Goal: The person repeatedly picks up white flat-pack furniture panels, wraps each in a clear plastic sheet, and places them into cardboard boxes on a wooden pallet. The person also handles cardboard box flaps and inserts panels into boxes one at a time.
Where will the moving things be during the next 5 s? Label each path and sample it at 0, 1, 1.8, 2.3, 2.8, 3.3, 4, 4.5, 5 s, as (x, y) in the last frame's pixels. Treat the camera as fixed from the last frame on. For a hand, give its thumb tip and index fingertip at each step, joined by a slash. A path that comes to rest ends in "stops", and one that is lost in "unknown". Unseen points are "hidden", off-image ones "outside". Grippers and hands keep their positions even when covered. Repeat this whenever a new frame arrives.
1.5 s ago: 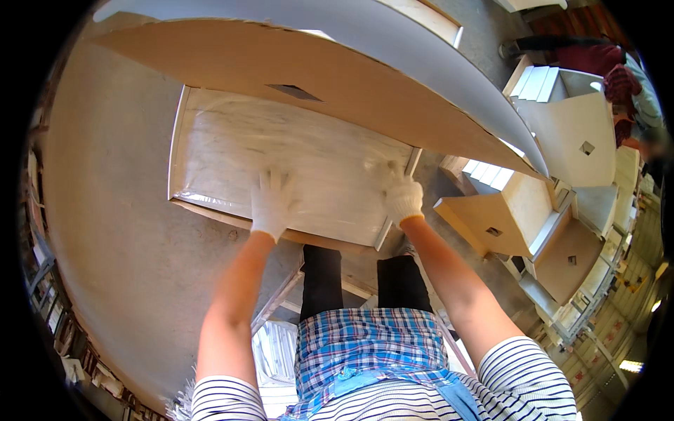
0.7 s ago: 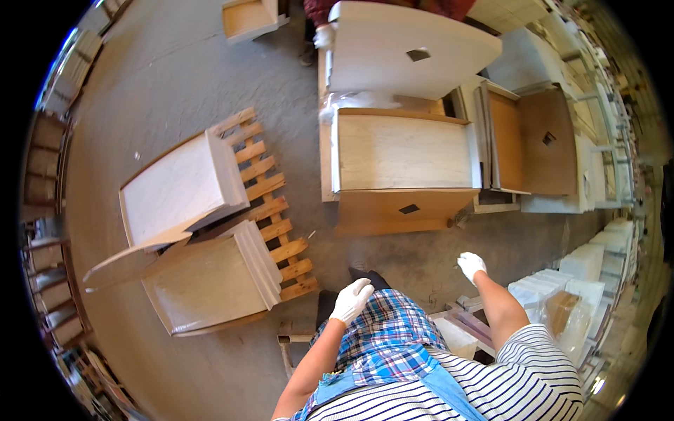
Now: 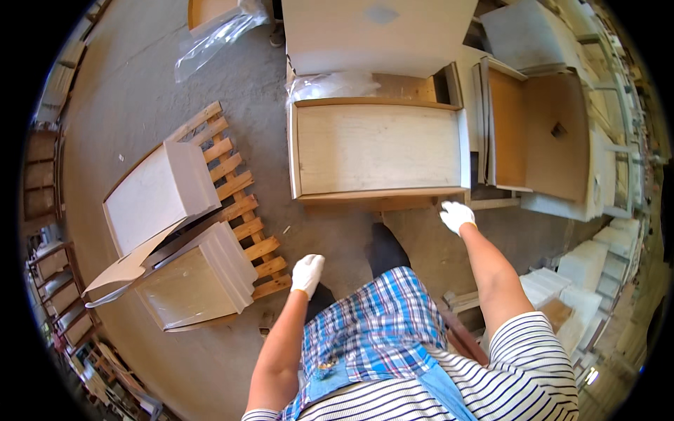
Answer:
white marble-patterned panel: (377, 148) (370, 141) (369, 144) (353, 147) (346, 145) (385, 151) (413, 155) (418, 158) (398, 167)
cardboard box with diamond cutout: (377, 154) (374, 157) (375, 158) (372, 165) (364, 158) (383, 168) (386, 172) (390, 158) (371, 148)
left hand: (318, 260)/(319, 262) (373, 207)/(377, 210) (372, 199)/(376, 201) (376, 201)/(378, 201) (344, 176)/(334, 178) (398, 121)/(396, 123) (411, 122)/(411, 120) (481, 145)/(493, 121) (439, 106)/(426, 101)
right hand: (440, 214)/(443, 206) (390, 120)/(385, 111) (389, 116)/(386, 110) (389, 126)/(393, 114) (393, 143)/(403, 138) (393, 150)/(393, 147) (387, 149)/(383, 145) (379, 134)/(371, 129) (377, 167)/(374, 171)

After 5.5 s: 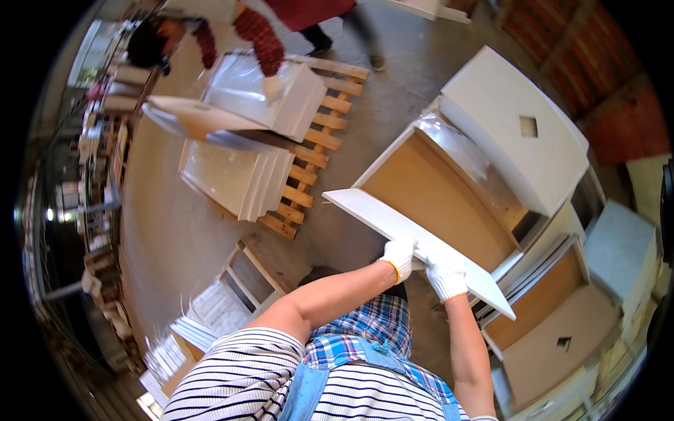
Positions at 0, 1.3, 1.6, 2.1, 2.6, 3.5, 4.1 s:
white marble-patterned panel: (421, 244) (187, 243) (179, 226) (183, 176) (191, 160) (226, 164) (216, 161)
left hand: (417, 237)/(418, 239) (193, 254)/(195, 249) (183, 232)/(185, 230) (185, 180)/(190, 178) (193, 168)/(199, 168) (221, 189)/(227, 187) (216, 188)/(224, 187)
right hand: (433, 260)/(430, 255) (307, 241)/(316, 248) (279, 220)/(292, 224) (257, 196)/(264, 201) (261, 182)/(269, 191) (252, 229)/(264, 228) (264, 187)/(280, 193)

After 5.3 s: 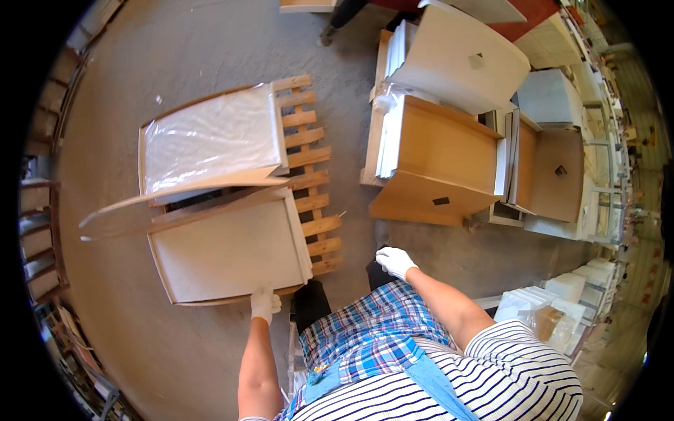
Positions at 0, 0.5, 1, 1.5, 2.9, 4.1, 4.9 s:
cardboard box with diamond cutout: (444, 163) (444, 163) (450, 160) (483, 172) (530, 176) (561, 188) (556, 180)
left hand: (269, 285)/(271, 291) (386, 180)/(374, 175) (382, 163)/(380, 161) (428, 183)/(423, 182) (482, 213)/(476, 210) (539, 228)/(536, 229) (547, 221)/(541, 225)
right hand: (378, 258)/(378, 256) (453, 276)/(450, 276) (441, 300)/(438, 300) (454, 280)/(448, 278) (547, 250)/(542, 252) (604, 230)/(605, 228) (597, 217)/(598, 213)

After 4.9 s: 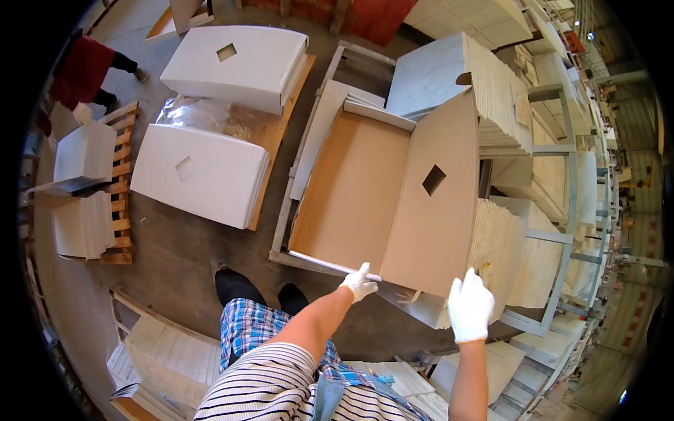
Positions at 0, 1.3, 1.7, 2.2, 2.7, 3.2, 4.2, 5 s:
cardboard box with diamond cutout: (384, 198) (272, 175) stops
clear plastic sheet: hidden hidden hidden (178, 111) (192, 116) (142, 122) (62, 295) (56, 279)
left hand: (372, 271)/(369, 275) (148, 298)/(151, 300) (149, 313)/(153, 316) (143, 292)/(151, 296) (150, 301)/(159, 308) (126, 244)/(134, 246) (71, 319)/(69, 317) (55, 283)/(56, 282)
right hand: (458, 281)/(471, 273) (294, 292)/(306, 283) (225, 225)/(234, 220) (171, 134)/(184, 128) (179, 121)/(193, 118) (142, 153)/(145, 149) (72, 310)/(73, 309) (58, 268)/(61, 266)

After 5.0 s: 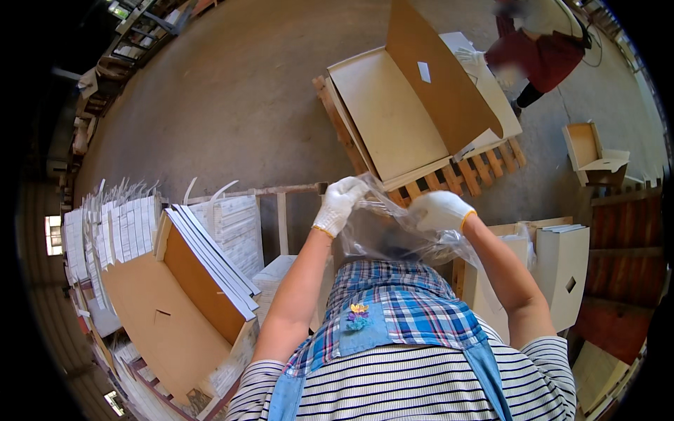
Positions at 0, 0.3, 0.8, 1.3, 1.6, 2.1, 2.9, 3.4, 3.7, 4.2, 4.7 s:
clear plastic sheet: (400, 226) (380, 195) (370, 131) (394, 120) (404, 120) (407, 106) (405, 110) (400, 117) (400, 118) (395, 123) (403, 127)
left hand: (365, 185)/(367, 187) (339, 140)/(339, 144) (349, 86)/(350, 91) (384, 83)/(377, 83) (390, 78)/(385, 75) (408, 110)/(412, 100) (394, 63)/(393, 56) (393, 53)/(391, 53) (389, 52)/(386, 49) (401, 109)/(405, 96) (383, 108)/(384, 96)
right hand: (417, 225)/(412, 215) (430, 194)/(428, 188) (420, 160)/(420, 160) (444, 160)/(445, 160) (456, 160)/(462, 160) (409, 132)/(413, 122) (451, 167)/(467, 165) (437, 170)/(450, 161) (446, 168)/(457, 175) (450, 176)/(451, 184) (448, 205)/(455, 210)

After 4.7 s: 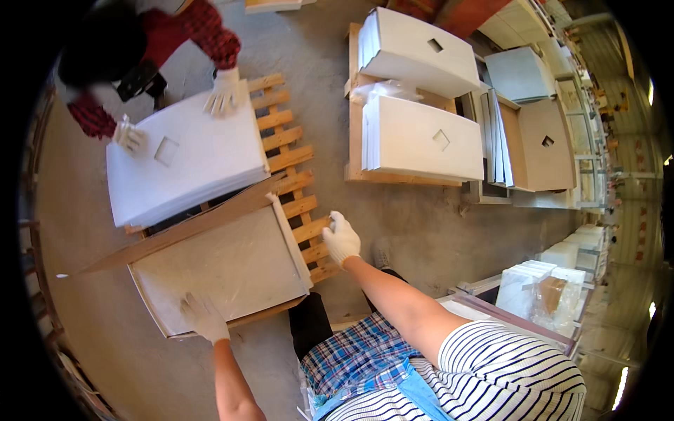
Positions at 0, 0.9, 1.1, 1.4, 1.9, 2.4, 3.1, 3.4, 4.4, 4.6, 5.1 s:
cardboard box with diamond cutout: (429, 139) (429, 139) (429, 139) (429, 139) (429, 139) (431, 139) (439, 128) (457, 116) (444, 178) (443, 178) (436, 181)
left hand: (203, 300)/(187, 296) (338, 255)/(328, 257) (362, 236)/(352, 238) (400, 173)/(384, 171) (426, 152)/(417, 130) (426, 117)/(413, 108) (415, 95)/(400, 96) (441, 102)/(430, 99) (453, 245)/(441, 233) (454, 241)/(446, 227) (446, 252)/(438, 243)
right hand: (327, 227)/(332, 214) (485, 240)/(482, 239) (484, 237)/(483, 238) (479, 173)/(477, 176) (462, 122)/(462, 125) (451, 121)/(452, 129) (462, 110)/(462, 117) (483, 117)/(487, 128) (488, 222)/(492, 219) (488, 210)/(492, 206) (487, 202)/(481, 204)

